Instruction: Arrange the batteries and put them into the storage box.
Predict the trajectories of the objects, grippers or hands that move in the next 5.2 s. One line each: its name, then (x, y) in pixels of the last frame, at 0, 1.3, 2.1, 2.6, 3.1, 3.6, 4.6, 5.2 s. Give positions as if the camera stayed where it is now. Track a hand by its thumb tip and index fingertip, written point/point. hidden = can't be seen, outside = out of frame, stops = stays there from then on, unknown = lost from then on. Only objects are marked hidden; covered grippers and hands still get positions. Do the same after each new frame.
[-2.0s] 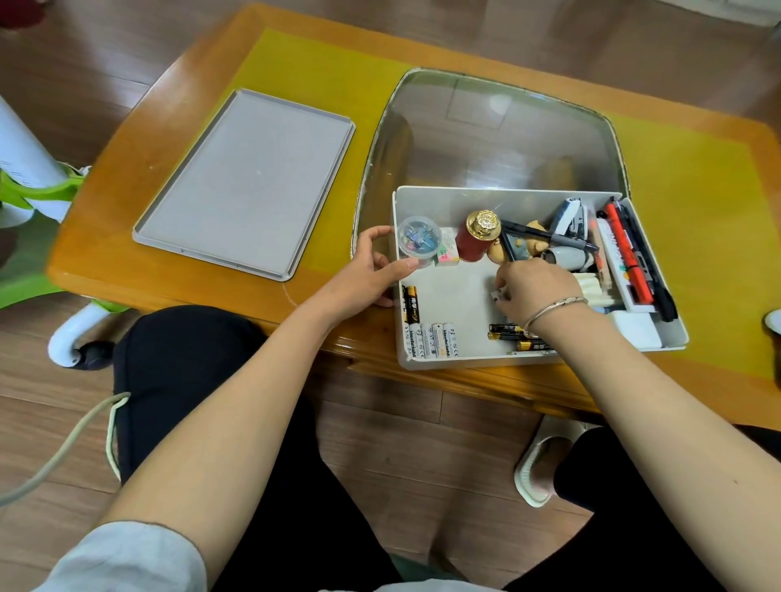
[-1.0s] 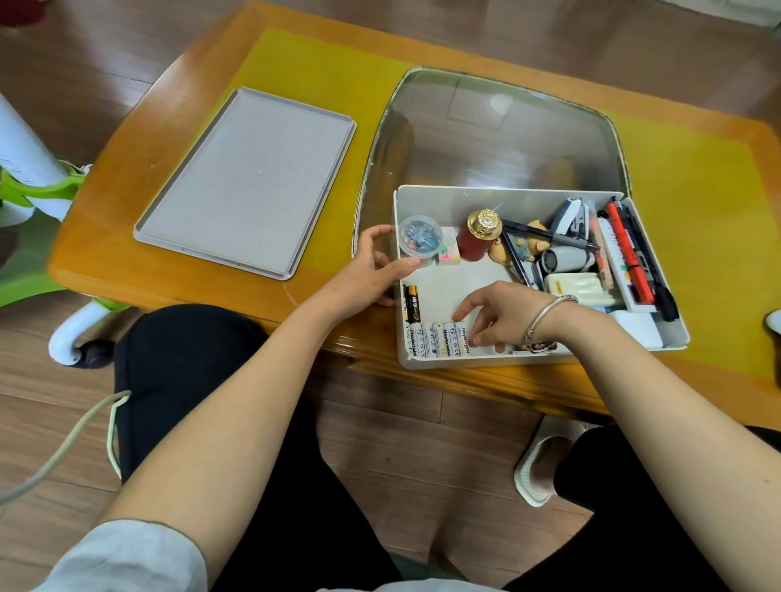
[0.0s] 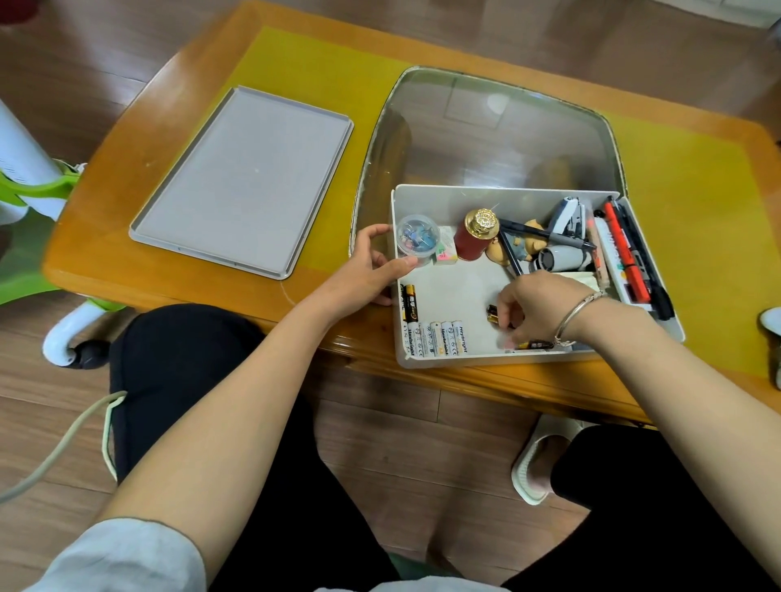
white battery: hidden (429, 298) (458, 300) (469, 339) stops
black pen: (510, 254) (510, 254) (510, 254) (510, 254) (510, 254) (510, 254) (510, 254) (493, 299)
right hand: (502, 342)/(504, 328) (417, 295)/(424, 282) (458, 308)/(450, 282) (476, 336)/(464, 323) (534, 291)/(518, 281) (533, 294)/(524, 285) (485, 321)/(474, 311) (488, 307)/(507, 324)

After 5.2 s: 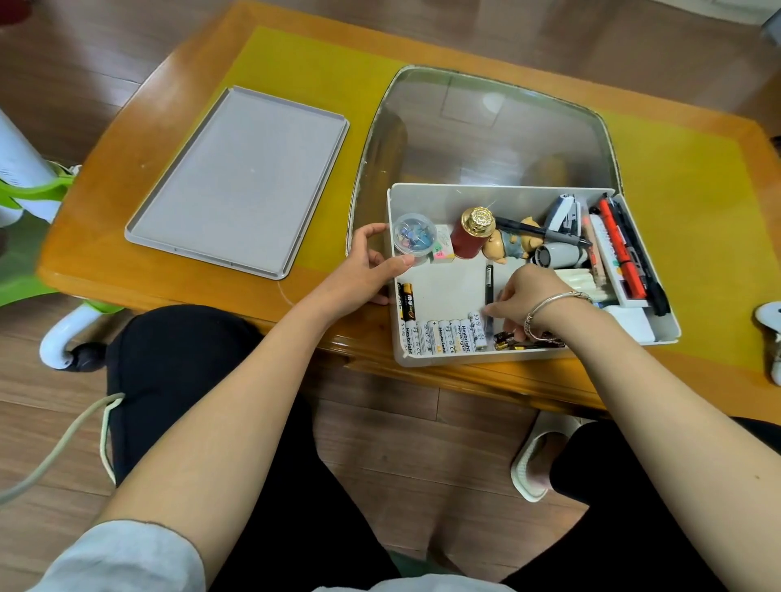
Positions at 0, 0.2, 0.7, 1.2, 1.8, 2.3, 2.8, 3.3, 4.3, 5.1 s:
black pen: (489, 297) (488, 294) (601, 206) (586, 248) (614, 193) (600, 227) (586, 260) hidden hidden hidden
red pen: (620, 248) (620, 248) (620, 248) (620, 248) (620, 248) (620, 248) (620, 248) (620, 248) (606, 208) (584, 243)
right hand: (486, 305)/(505, 322) (477, 309)/(501, 320) (599, 231)/(606, 230) (587, 231)/(604, 229) (602, 201)/(614, 199) (572, 223)/(606, 191) (479, 318)/(476, 303) (506, 344)/(494, 322) (585, 221)/(605, 220) (515, 341)/(508, 320)

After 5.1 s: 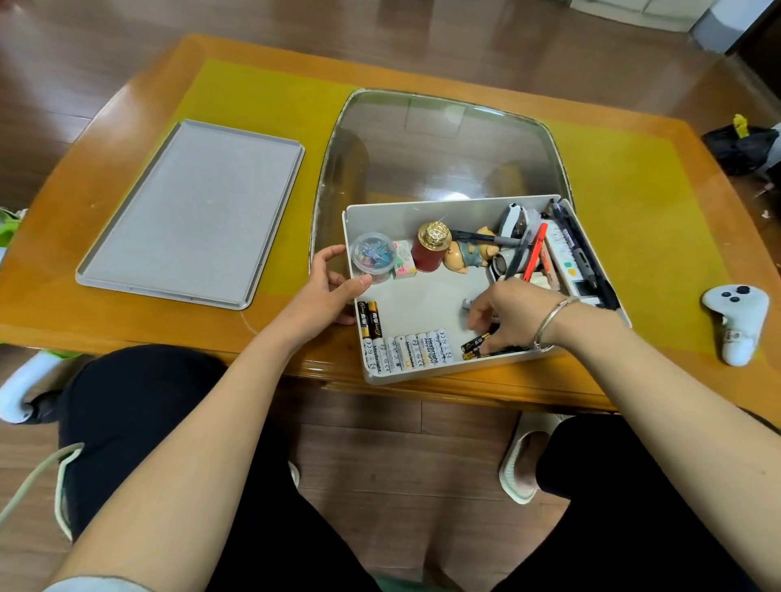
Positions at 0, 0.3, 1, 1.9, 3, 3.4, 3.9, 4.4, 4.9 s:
red pen: (535, 253) (527, 251) (525, 269) (468, 314) (521, 268) (477, 218) (466, 219) (463, 225) (465, 226)
right hand: (481, 351)/(473, 331) (487, 320)/(478, 304) (526, 280)/(521, 287) (444, 317)/(488, 314) (507, 272)/(525, 289) (496, 232)/(492, 220) (473, 226)/(470, 222) (472, 234)/(472, 208) (472, 335)/(467, 317)

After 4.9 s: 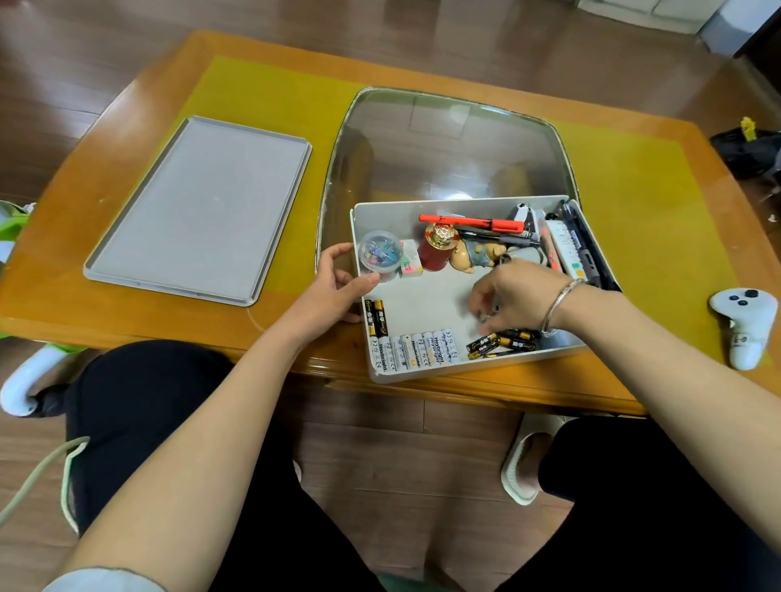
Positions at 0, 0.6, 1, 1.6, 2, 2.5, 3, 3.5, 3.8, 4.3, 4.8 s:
black and gold battery: (481, 343) (476, 332) (443, 293) (446, 319) stops
black and gold battery: hidden hidden hidden hidden hidden hidden hidden (518, 343) (505, 333) (484, 317) (457, 297)
right hand: (477, 332)/(473, 314) (477, 337)/(476, 331) (437, 285)/(433, 282) (499, 308)/(500, 309) (488, 307)/(490, 306) (397, 304)/(396, 287) (418, 304)/(405, 291) (528, 322)/(511, 325) (514, 336)/(515, 345) (491, 338)/(487, 337) (451, 306)/(451, 287)

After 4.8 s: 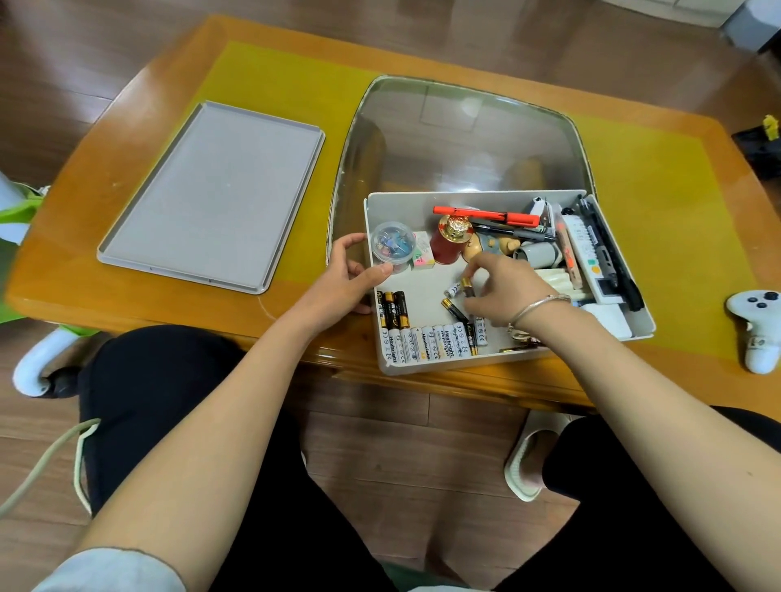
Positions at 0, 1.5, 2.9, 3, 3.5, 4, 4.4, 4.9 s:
black and gold battery: (455, 311) (455, 311) (455, 311) (455, 311) (467, 319) (436, 306) stops
black and gold battery: (469, 290) (413, 309) stops
black and gold battery: hidden hidden (444, 286) (436, 291) (423, 308) stops
black and gold battery: hidden hidden (449, 307) (441, 310) (473, 320) (505, 329) (505, 329) hidden
right hand: (463, 300)/(463, 281) (515, 342)/(518, 334) (442, 280)/(463, 286) (430, 284)/(452, 292) (454, 303)/(465, 314) (436, 305)/(436, 290) (428, 304)/(427, 286) (437, 317)/(428, 290)

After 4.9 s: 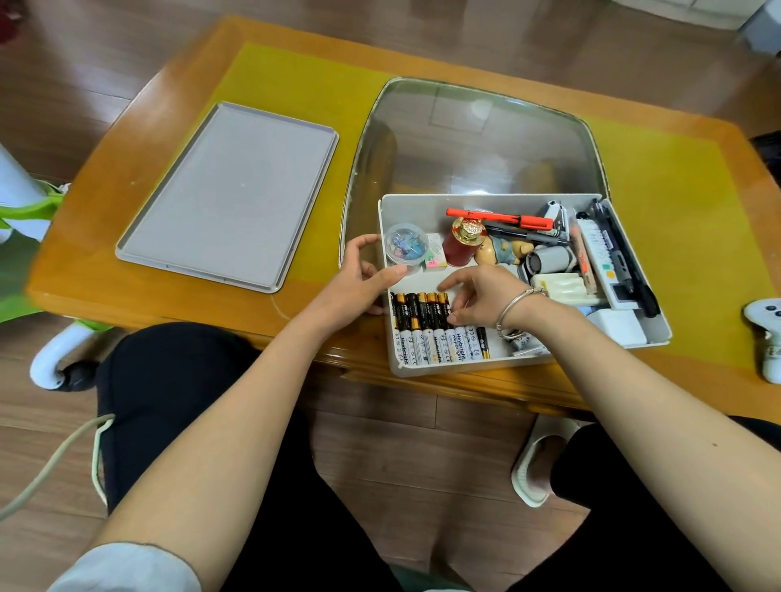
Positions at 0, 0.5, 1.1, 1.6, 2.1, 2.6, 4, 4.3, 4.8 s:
black and gold battery: hidden hidden (518, 332) (507, 326) (498, 318) (529, 344) stops
white battery: hidden hidden hidden hidden (490, 296) (454, 310) (456, 309) (456, 309) hidden
white battery: hidden hidden (529, 352) (529, 352) (529, 352) (529, 352) (502, 328) (488, 306) (468, 314)
left hand: (405, 262)/(382, 234) (405, 262)/(380, 233) (404, 262)/(379, 233) (405, 262)/(380, 233) (404, 262)/(380, 233) (404, 262)/(381, 233) (399, 263)/(377, 237) (397, 266)/(364, 217) (449, 311)/(473, 300)
right hand: (448, 320)/(440, 292) (479, 330)/(470, 321) (533, 325)/(512, 323) (517, 330)/(519, 328) (487, 294)/(487, 287) (463, 302)/(457, 290) (498, 325)/(509, 325) (481, 298)/(482, 291) (491, 305)/(467, 293)

